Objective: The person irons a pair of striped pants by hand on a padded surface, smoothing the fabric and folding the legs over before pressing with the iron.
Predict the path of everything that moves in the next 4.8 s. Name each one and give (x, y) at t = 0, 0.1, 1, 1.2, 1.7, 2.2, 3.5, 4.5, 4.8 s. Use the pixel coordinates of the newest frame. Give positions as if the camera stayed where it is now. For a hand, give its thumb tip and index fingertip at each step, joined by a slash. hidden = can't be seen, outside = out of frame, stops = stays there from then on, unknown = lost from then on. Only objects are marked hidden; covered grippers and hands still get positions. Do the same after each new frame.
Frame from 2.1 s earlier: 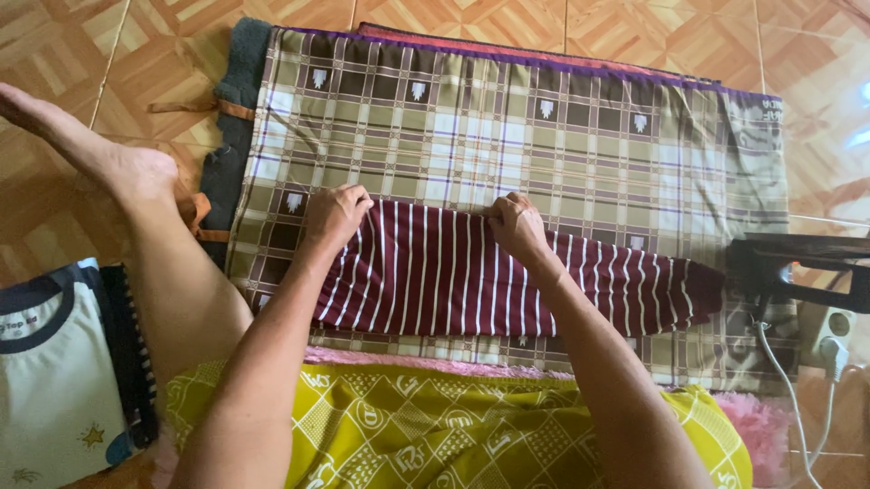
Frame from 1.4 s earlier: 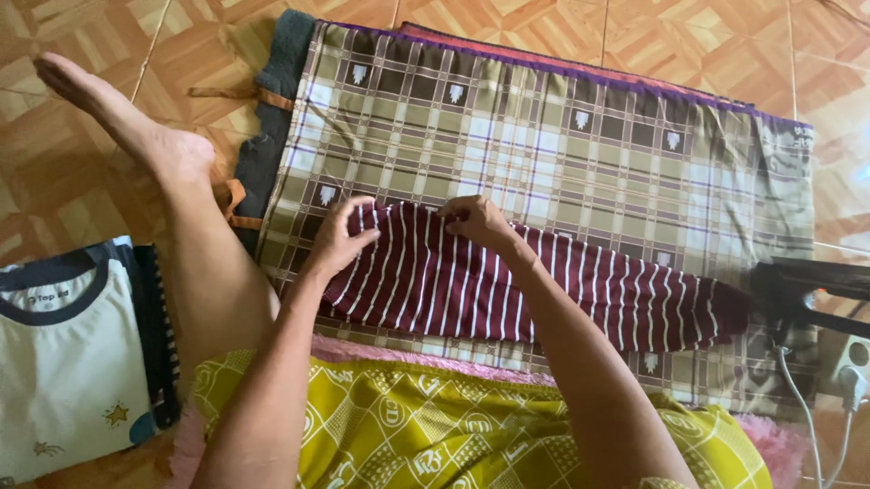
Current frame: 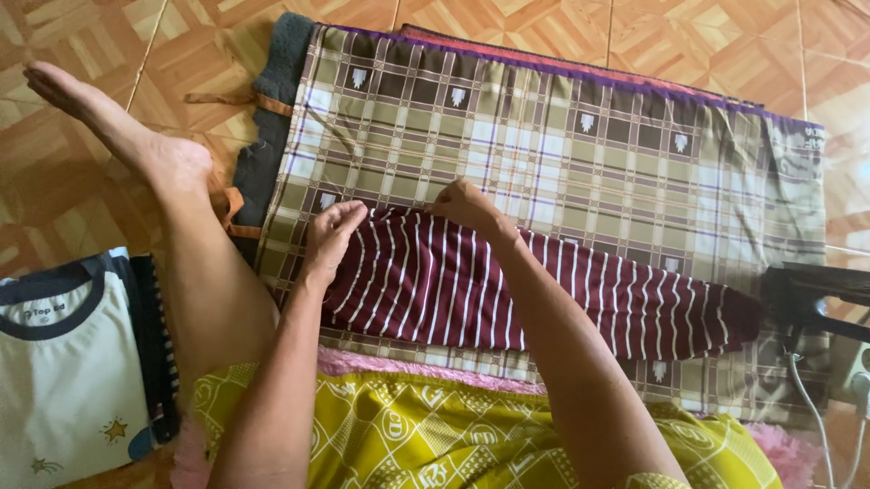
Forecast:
left hand: (371, 213)/(362, 206) (367, 214)/(364, 215) (380, 213)/(364, 204) (380, 213)/(367, 199) (401, 199)/(401, 205) (411, 206)/(406, 197) (404, 202)/(406, 198) (424, 219)/(423, 203) (493, 281)/(483, 242)
right hand: (429, 212)/(436, 215) (430, 217)/(432, 215) (426, 203)/(429, 200) (426, 204)/(429, 202) (427, 207)/(429, 203) (443, 211)/(443, 207) (456, 220)/(460, 207) (473, 221)/(486, 216) (553, 250)/(561, 246)

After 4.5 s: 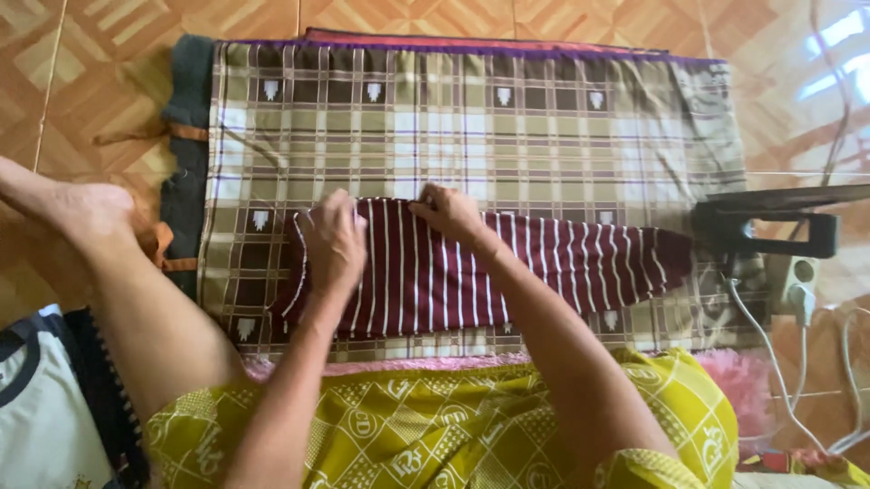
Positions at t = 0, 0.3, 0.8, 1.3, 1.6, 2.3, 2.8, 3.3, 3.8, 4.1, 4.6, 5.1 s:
maroon pants with white stripes: (469, 269) (477, 265) (463, 272) (464, 270) (480, 269) (486, 289) (479, 269) (478, 268) (477, 264) (474, 265) (480, 267) (476, 274)
left hand: (359, 216)/(354, 200) (437, 264)/(421, 228) (416, 236)/(413, 218) (415, 212)/(408, 201) (496, 282)/(478, 249) (468, 315)/(459, 280) (461, 313)/(453, 279) (462, 313)/(455, 280) (460, 313)/(454, 280) (459, 314)/(453, 281) (488, 302)/(477, 272) (581, 290)/(577, 251)
right hand: (410, 209)/(424, 202) (496, 223)/(504, 218) (504, 229)/(519, 224) (624, 235)/(641, 232) (675, 249)/(685, 247) (830, 299)/(817, 297) (668, 261)/(660, 276) (671, 252)/(670, 260) (663, 262)/(675, 257) (660, 267)/(678, 269) (665, 266)/(677, 263) (661, 260)/(668, 261)

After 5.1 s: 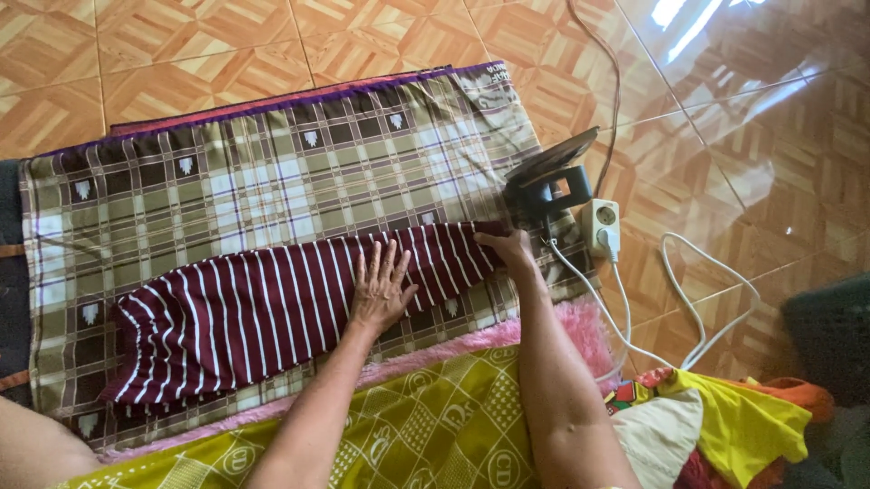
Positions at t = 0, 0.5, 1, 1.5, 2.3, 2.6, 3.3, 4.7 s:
left hand: (417, 284)/(407, 251) (444, 305)/(442, 294) (426, 306)/(433, 304) (443, 296)/(446, 299) (480, 291)/(485, 299) (380, 240)/(379, 228) (407, 234)/(401, 241) (393, 220)/(383, 235)
right hand: (471, 238)/(490, 237) (474, 241)/(495, 234) (415, 232)/(410, 220) (416, 237)/(416, 227) (435, 237)/(444, 230) (463, 227)/(468, 227) (466, 249)/(484, 236) (489, 248)/(494, 238)

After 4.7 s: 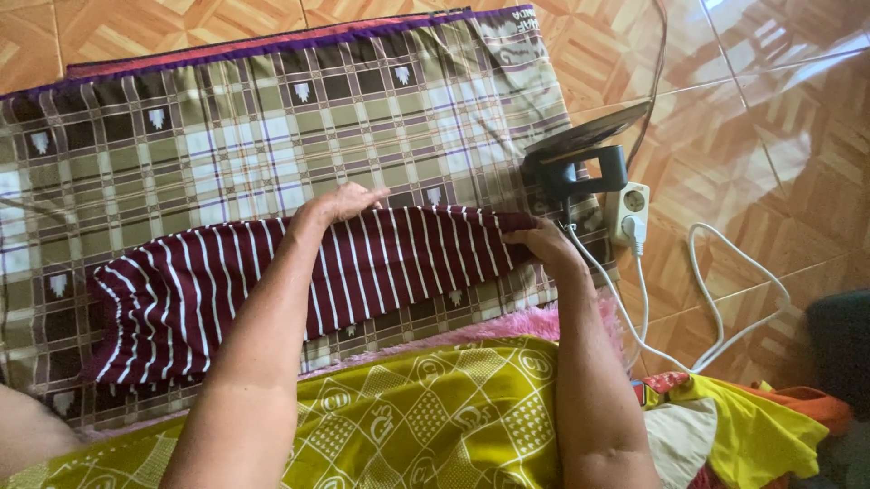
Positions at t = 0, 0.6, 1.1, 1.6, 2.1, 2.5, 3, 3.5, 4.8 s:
left hand: (394, 200)/(382, 214) (385, 219)/(388, 215) (383, 204)/(382, 195) (380, 201)/(379, 193) (412, 258)/(403, 234) (417, 256)/(394, 225) (375, 228)/(367, 217) (378, 218)/(378, 215) (350, 216)/(347, 215)
right hand: (500, 238)/(506, 225) (500, 241)/(509, 227) (503, 242)/(511, 229) (502, 237)/(519, 227) (448, 217)/(453, 209) (444, 214)/(455, 204) (458, 215)/(458, 200) (398, 290)/(385, 250) (402, 293)/(378, 245)

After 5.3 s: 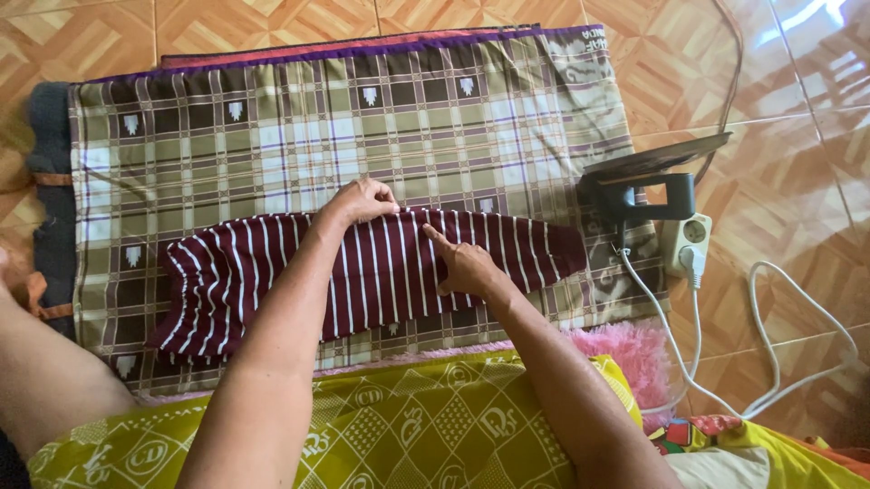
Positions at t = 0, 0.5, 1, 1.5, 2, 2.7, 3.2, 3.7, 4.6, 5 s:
left hand: (393, 213)/(390, 214) (365, 213)/(361, 216) (360, 205)/(359, 211) (314, 209)/(317, 219) (297, 229)/(296, 232) (338, 207)/(335, 211) (284, 211)/(276, 222) (204, 254)/(193, 251) (192, 265)/(177, 259) (197, 269)/(165, 264)
right hand: (441, 296)/(426, 229) (443, 298)/(429, 231) (441, 297)/(427, 232) (387, 255)/(380, 238) (375, 251)/(366, 222) (373, 249)/(359, 226) (361, 223)/(362, 220) (341, 220)/(347, 219) (312, 209)/(309, 203) (304, 217)/(304, 208)

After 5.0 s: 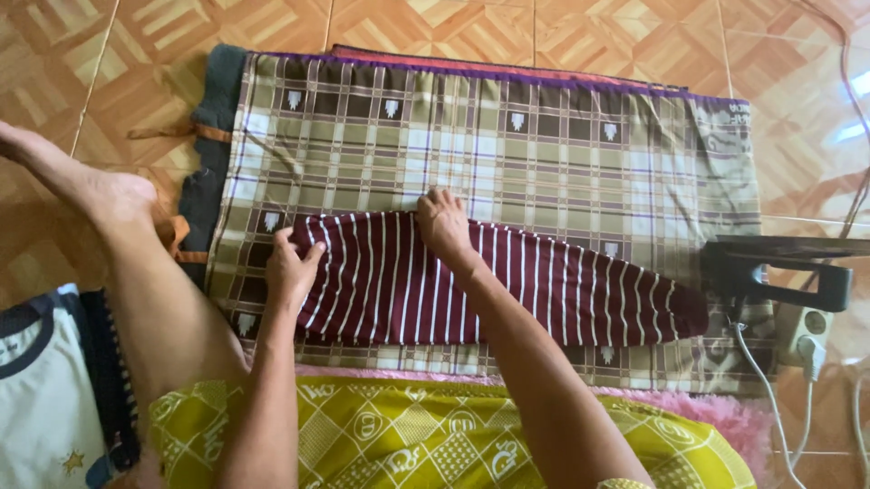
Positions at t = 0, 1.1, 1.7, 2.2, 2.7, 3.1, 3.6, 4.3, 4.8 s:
maroon pants with white stripes: (487, 284) (487, 280) (476, 286) (482, 287) (493, 288) (483, 287) (475, 282) (457, 279) (471, 281)
left hand: (324, 249)/(293, 236) (446, 277)/(431, 242) (453, 271)/(428, 234) (589, 311)/(594, 274) (601, 329)/(611, 289) (601, 327)/(608, 294) (627, 340)/(628, 281) (621, 359)/(629, 339) (625, 338)/(621, 330)
right hand: (422, 220)/(423, 212) (456, 267)/(463, 239) (563, 291)/(567, 274) (673, 319)/(687, 318) (644, 296)/(652, 285) (627, 299)/(635, 289) (668, 299)/(685, 301) (613, 275)/(620, 270) (638, 272)/(658, 274)

